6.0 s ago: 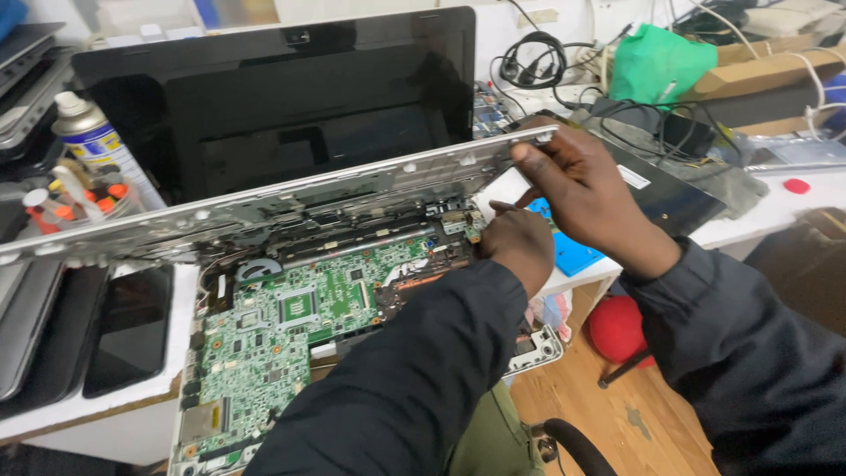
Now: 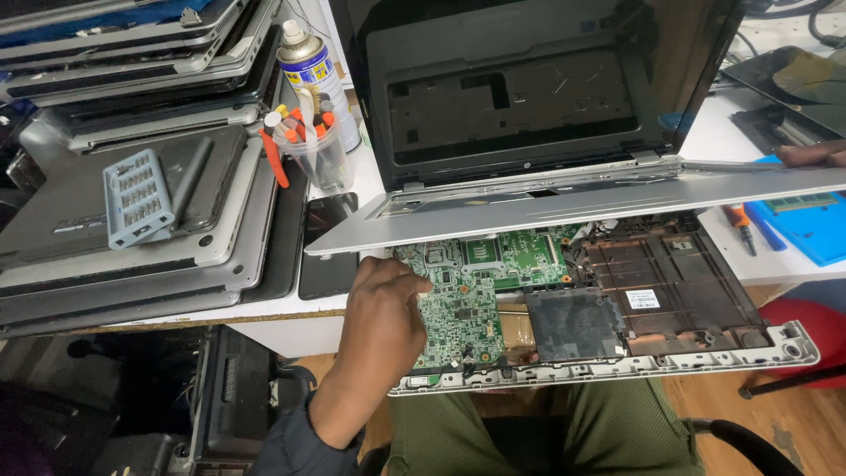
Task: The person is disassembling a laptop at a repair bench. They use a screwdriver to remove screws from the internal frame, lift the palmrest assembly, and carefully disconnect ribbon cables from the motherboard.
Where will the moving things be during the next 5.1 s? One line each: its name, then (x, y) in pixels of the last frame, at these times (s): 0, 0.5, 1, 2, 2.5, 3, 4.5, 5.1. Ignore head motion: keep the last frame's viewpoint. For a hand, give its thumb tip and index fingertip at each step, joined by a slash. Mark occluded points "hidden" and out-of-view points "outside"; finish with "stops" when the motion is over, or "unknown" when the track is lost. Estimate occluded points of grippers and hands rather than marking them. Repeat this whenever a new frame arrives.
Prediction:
silver laptop palmrest cover: hidden hidden (564, 213) (557, 299) (564, 280) (568, 280) stops
left hand: (410, 298)/(428, 290) (410, 300)/(426, 294) (395, 306)/(417, 292) (350, 331)/(350, 298) (360, 320)/(354, 290) (371, 332)/(364, 295) (395, 335)/(372, 292) (389, 336)/(373, 302)

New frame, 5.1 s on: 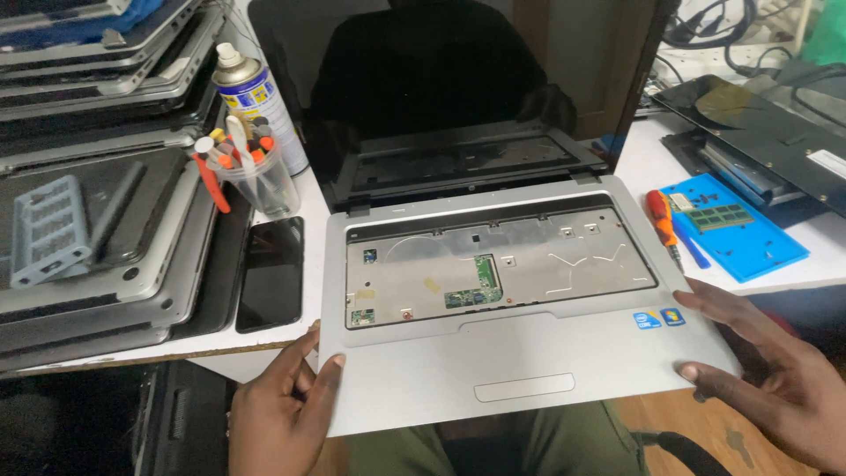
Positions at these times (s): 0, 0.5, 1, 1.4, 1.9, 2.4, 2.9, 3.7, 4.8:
silver laptop palmrest cover: (509, 307) (505, 309) (501, 304) (501, 305) (504, 304) (505, 289) (501, 304) (504, 309) (509, 312)
left hand: (333, 364)/(319, 328) (330, 305)/(317, 280) (347, 311)/(328, 277) (343, 314)/(330, 277) (358, 258)/(351, 226) (341, 260)/(348, 228) (344, 283)/(345, 244) (381, 311)/(343, 244) (384, 310)/(354, 238)
right hand: (685, 371)/(676, 296) (673, 322)/(667, 265) (655, 249)/(641, 220) (611, 210)/(588, 193) (572, 216)/(540, 197) (588, 247)/(554, 190) (578, 266)/(543, 211) (544, 310)/(506, 224) (575, 299)/(542, 213)

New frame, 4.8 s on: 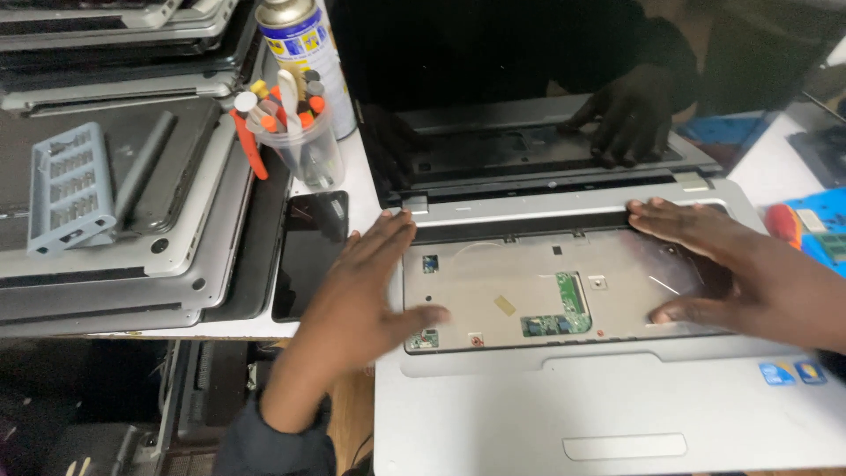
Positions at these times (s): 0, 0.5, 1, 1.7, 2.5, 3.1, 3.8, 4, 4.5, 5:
left hand: (442, 314)/(410, 225) (390, 273)/(400, 233) (489, 264)/(480, 210) (402, 275)/(419, 244) (395, 304)/(413, 268) (395, 337)/(401, 300) (404, 292)/(405, 264) (409, 291)/(411, 266) (400, 289)/(403, 261) (411, 295)/(411, 265)
right hand: (665, 323)/(637, 216) (700, 305)/(683, 221) (718, 253)/(730, 172) (691, 263)/(655, 212) (559, 266)/(531, 226) (427, 273)/(419, 266) (428, 273)/(432, 273) (431, 272)/(438, 275) (428, 272)/(438, 274) (454, 277)/(442, 275)

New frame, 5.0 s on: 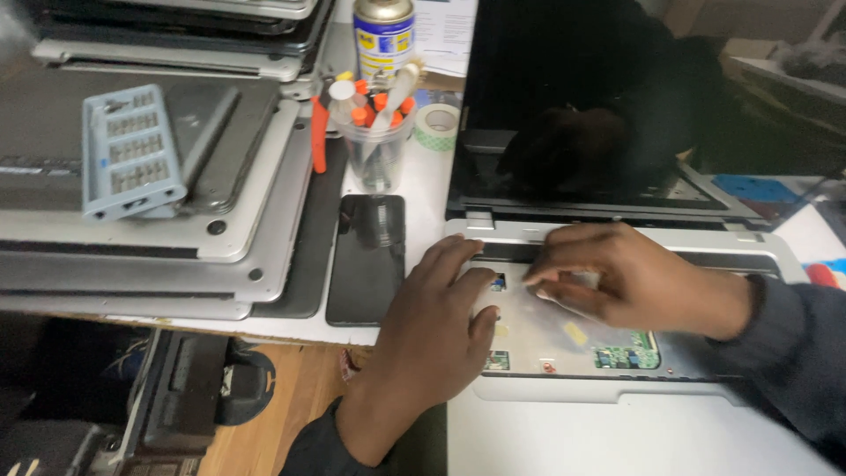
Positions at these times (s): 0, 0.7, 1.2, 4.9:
left hand: (490, 307)/(491, 277) (497, 304)/(501, 280) (498, 307)/(504, 268) (491, 327)/(476, 272)
right hand: (544, 294)/(525, 291) (772, 398)/(749, 366) (778, 416)/(745, 381) outside/(839, 311)

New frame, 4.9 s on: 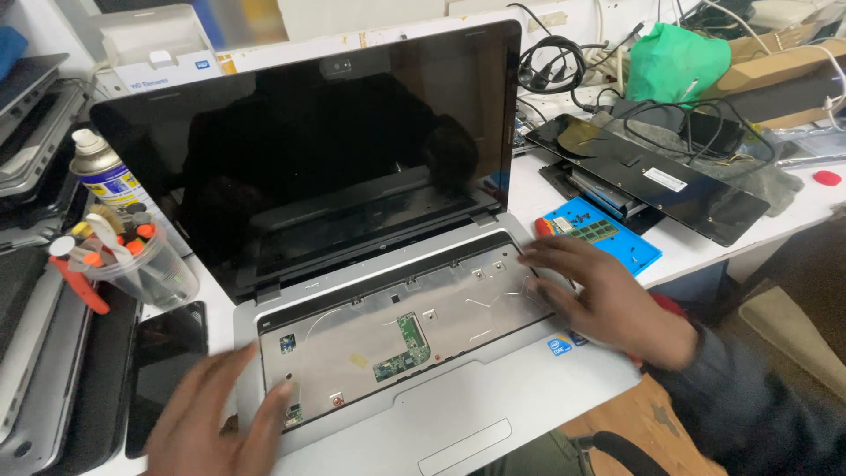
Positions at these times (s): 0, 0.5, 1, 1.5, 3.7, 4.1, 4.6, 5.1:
left hand: (283, 390)/(255, 349) (347, 354)/(321, 297) (322, 342)/(301, 296) (296, 341)/(277, 300) (290, 357)/(277, 314) (286, 358)/(275, 314) (284, 353)/(271, 313) (273, 346)/(277, 311)
right hand: (532, 288)/(519, 263) (472, 295)/(458, 253) (482, 293)/(468, 253) (507, 310)/(490, 273) (528, 273)/(527, 263) (423, 332)/(404, 328) (375, 341)/(366, 339) (365, 348)/(357, 343)

